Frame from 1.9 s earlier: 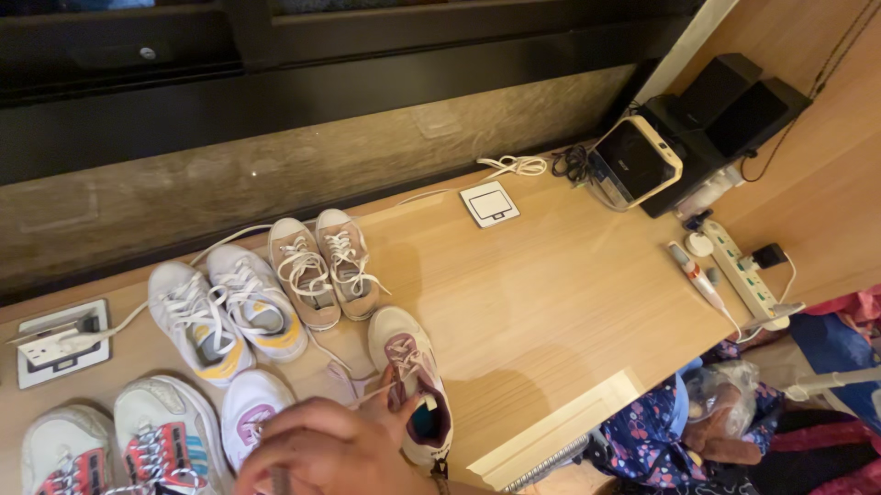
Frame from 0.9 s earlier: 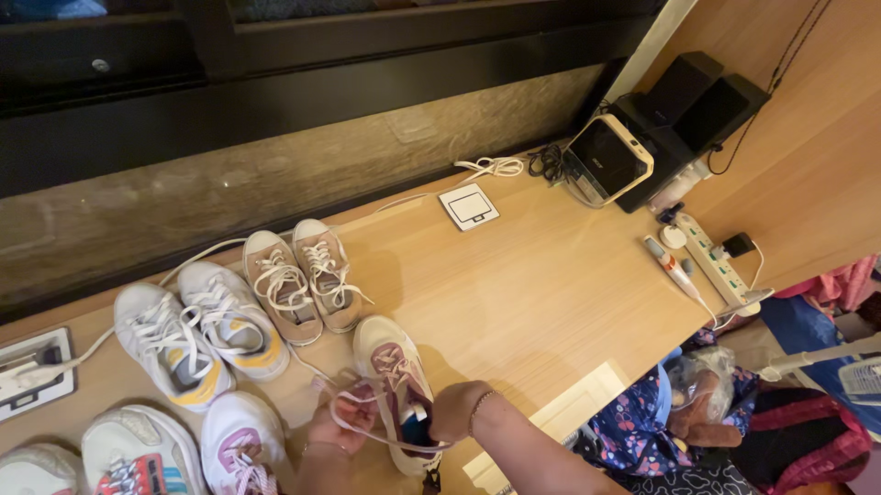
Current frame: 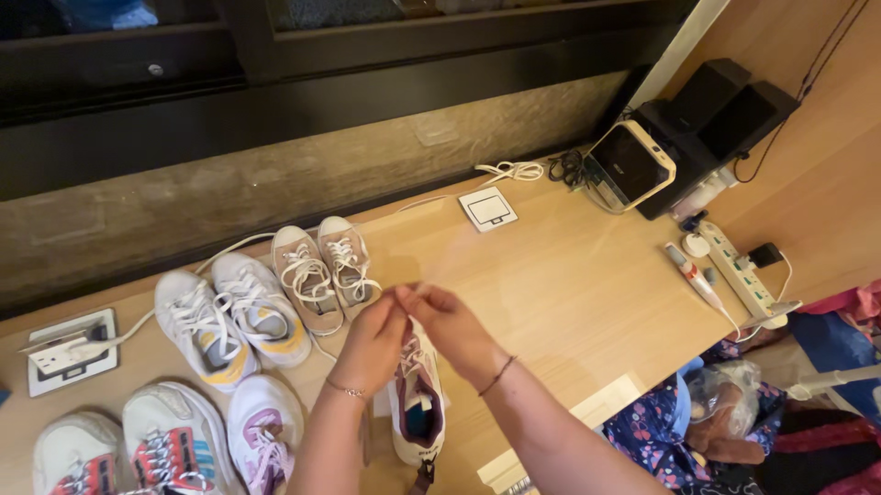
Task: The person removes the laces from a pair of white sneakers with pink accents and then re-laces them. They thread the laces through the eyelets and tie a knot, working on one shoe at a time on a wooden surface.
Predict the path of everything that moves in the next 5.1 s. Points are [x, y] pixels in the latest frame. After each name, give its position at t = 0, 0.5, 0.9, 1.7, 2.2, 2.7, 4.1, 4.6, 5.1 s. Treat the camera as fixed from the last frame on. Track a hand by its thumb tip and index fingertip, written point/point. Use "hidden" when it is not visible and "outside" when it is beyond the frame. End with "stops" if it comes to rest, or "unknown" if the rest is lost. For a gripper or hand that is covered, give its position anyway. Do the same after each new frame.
white sneaker with pink accents: [417, 396] [417, 396] [417, 396] [410, 378] [408, 374] [409, 371] [416, 381] [415, 370] [420, 362]
pale pink shoelace: [407, 309] [429, 289] [419, 307] [407, 365] [402, 358] [411, 360] [411, 314] [406, 354] [409, 351]
left hand: [402, 302]/[418, 301] [421, 304]/[426, 319] [417, 320]/[425, 311] [409, 375]/[406, 373] [416, 370]/[414, 370] [421, 375]/[419, 370] [408, 381]/[400, 381] [395, 382]/[393, 392] [400, 380]/[394, 383]
right hand: [408, 291]/[393, 300] [436, 281]/[423, 280] [438, 294]/[419, 292] [424, 385]/[426, 375] [434, 377]/[424, 370] [436, 372]/[432, 371] [419, 329]/[415, 325] [416, 377]/[413, 381] [410, 381]/[414, 384]

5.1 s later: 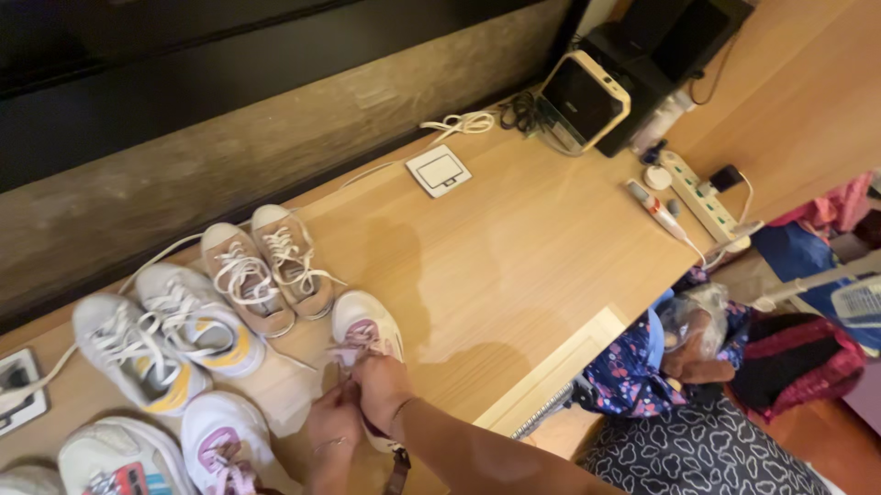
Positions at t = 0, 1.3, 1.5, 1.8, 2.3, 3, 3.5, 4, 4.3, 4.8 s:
white sneaker with pink accents: [369, 360] [365, 361] [359, 377] [357, 373] [345, 377] [367, 406] [357, 396] [357, 396] [357, 396] [357, 385]
pale pink shoelace: [357, 351] [365, 354] [354, 362] [370, 348] [348, 355] [217, 419] [307, 372] [329, 352] [340, 357] [347, 368]
left hand: [352, 382]/[349, 384] [350, 383]/[349, 388] [320, 401]/[315, 405] [337, 462]/[328, 454] [354, 389]/[344, 379] [365, 387]/[357, 373] [272, 336]/[291, 330] [256, 331]/[271, 323] [324, 356]/[320, 329] [339, 371]/[336, 362]
right hand: [358, 385]/[364, 386] [355, 394]/[353, 374] [368, 379]/[361, 379] [362, 373]/[360, 372] [345, 377]/[347, 372] [203, 391]/[211, 392] [303, 408]/[303, 400] [352, 339]/[351, 338] [339, 353]/[344, 346] [362, 392]/[372, 367]

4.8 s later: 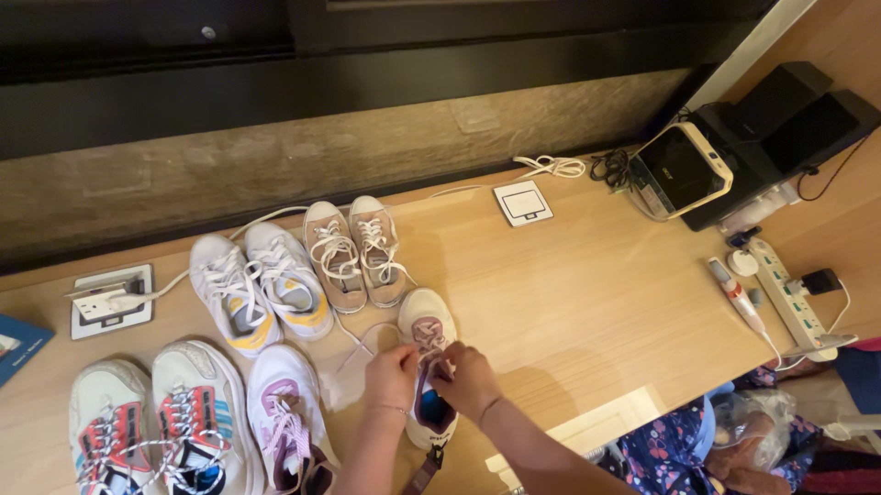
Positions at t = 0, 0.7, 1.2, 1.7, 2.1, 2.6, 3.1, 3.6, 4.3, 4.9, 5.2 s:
white sneaker with pink accents: [431, 368] [426, 363] [423, 360] [422, 358] [425, 356] [433, 358] [436, 366] [447, 374] [424, 370] [385, 386] [395, 371]
pale pink shoelace: [424, 351] [425, 350] [423, 348] [422, 351] [432, 346] [470, 323] [505, 277] [423, 328] [388, 353] stops
white sneaker with pink accents: [288, 422] [288, 422] [288, 422] [288, 422] [288, 422] [288, 422] [288, 422] [288, 422] [278, 409] [321, 408] [339, 394]
left hand: [417, 352]/[414, 343] [443, 374]/[434, 384] [438, 374]/[437, 380] [440, 373]/[439, 378] [433, 373]/[430, 332] [423, 393]/[408, 359] [425, 394]/[410, 381] [409, 303]/[423, 294] [330, 440]/[278, 406] [328, 448]/[307, 403] [351, 417]/[331, 387]
right hand: [432, 377]/[445, 357] [450, 369]/[444, 362] [450, 368]/[446, 360] [449, 366]/[445, 369] [448, 361]/[446, 366] [514, 268]/[508, 270] [551, 203]/[536, 201] [444, 342]/[447, 344] [442, 390]/[422, 334] [414, 408]/[394, 359] [422, 388]/[399, 350]

